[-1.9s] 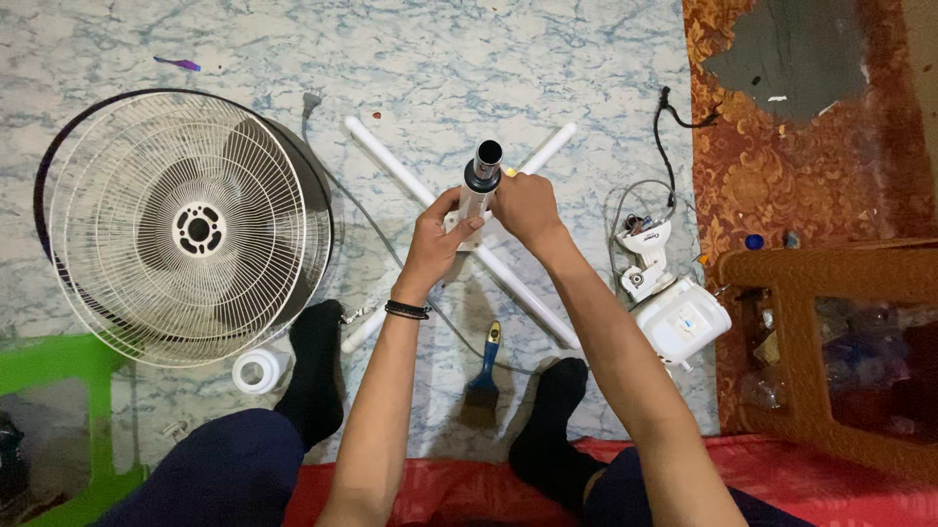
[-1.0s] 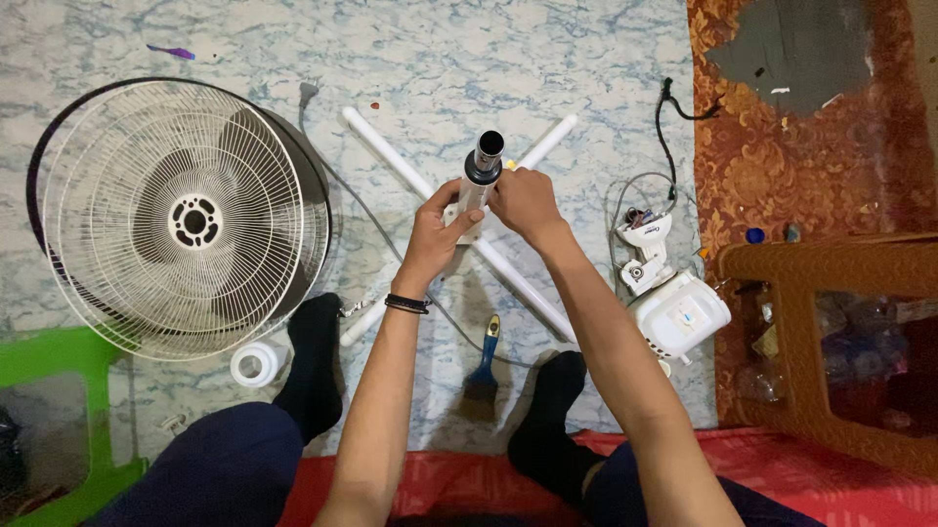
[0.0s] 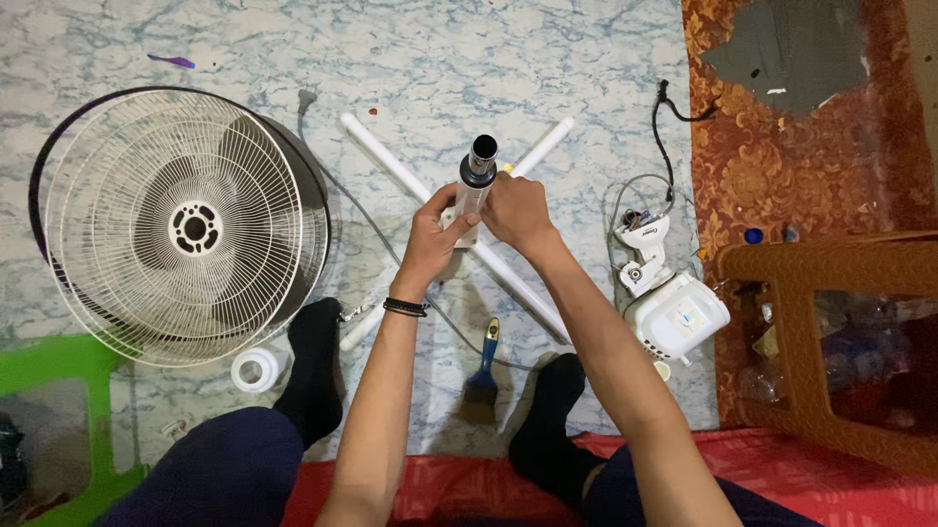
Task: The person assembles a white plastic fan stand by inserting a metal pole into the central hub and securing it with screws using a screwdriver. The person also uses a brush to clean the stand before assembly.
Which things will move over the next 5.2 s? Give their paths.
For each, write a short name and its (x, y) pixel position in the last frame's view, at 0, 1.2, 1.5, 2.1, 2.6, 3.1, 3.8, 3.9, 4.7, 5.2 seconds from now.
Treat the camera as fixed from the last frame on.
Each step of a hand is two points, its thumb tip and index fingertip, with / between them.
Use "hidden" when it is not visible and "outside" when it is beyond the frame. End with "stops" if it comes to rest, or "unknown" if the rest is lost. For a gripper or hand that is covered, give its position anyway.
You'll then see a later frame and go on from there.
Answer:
black and yellow screwdriver: (503, 176) (502, 175) (503, 184) (504, 204) (498, 228) (496, 228) (494, 227) (489, 227) (500, 229) (492, 226)
left hand: (480, 216)/(473, 188) (480, 218)/(472, 190) (480, 218)/(473, 189) (478, 221)/(469, 189) (442, 266)/(441, 237) stops
right hand: (481, 199)/(493, 200) (490, 209)/(489, 203) (481, 205)/(482, 196) (501, 219)/(510, 207) (495, 237)/(504, 227) (494, 238)/(503, 226) (477, 235)/(506, 221) (477, 232)/(492, 210) (481, 229)/(514, 226) (481, 231)/(497, 206)

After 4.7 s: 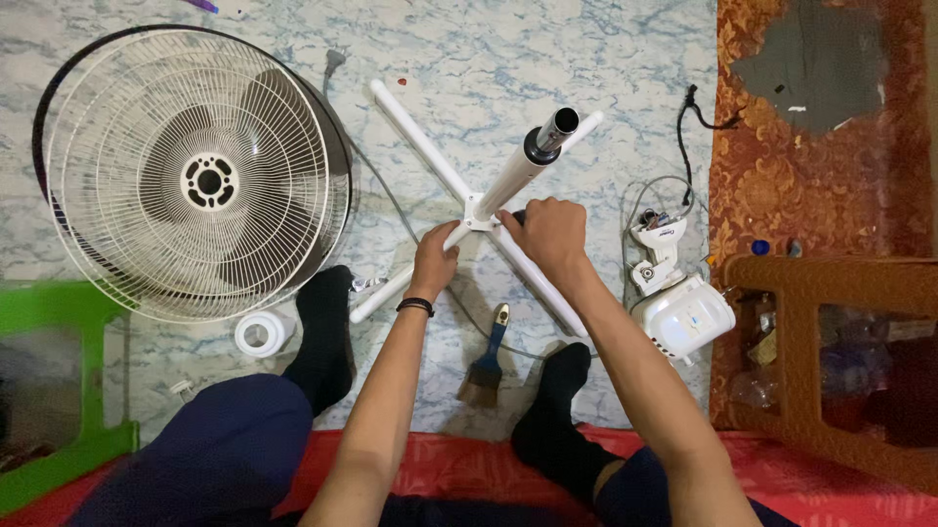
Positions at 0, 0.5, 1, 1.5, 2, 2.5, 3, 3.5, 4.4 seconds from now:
right hand: (500, 215)/(533, 216) (502, 216)/(520, 193) (504, 217)/(523, 200) (503, 211)/(527, 200) (502, 214)/(535, 210) (510, 214)/(529, 193) (502, 212)/(525, 200) (505, 218)/(525, 205) (509, 225)/(518, 201)

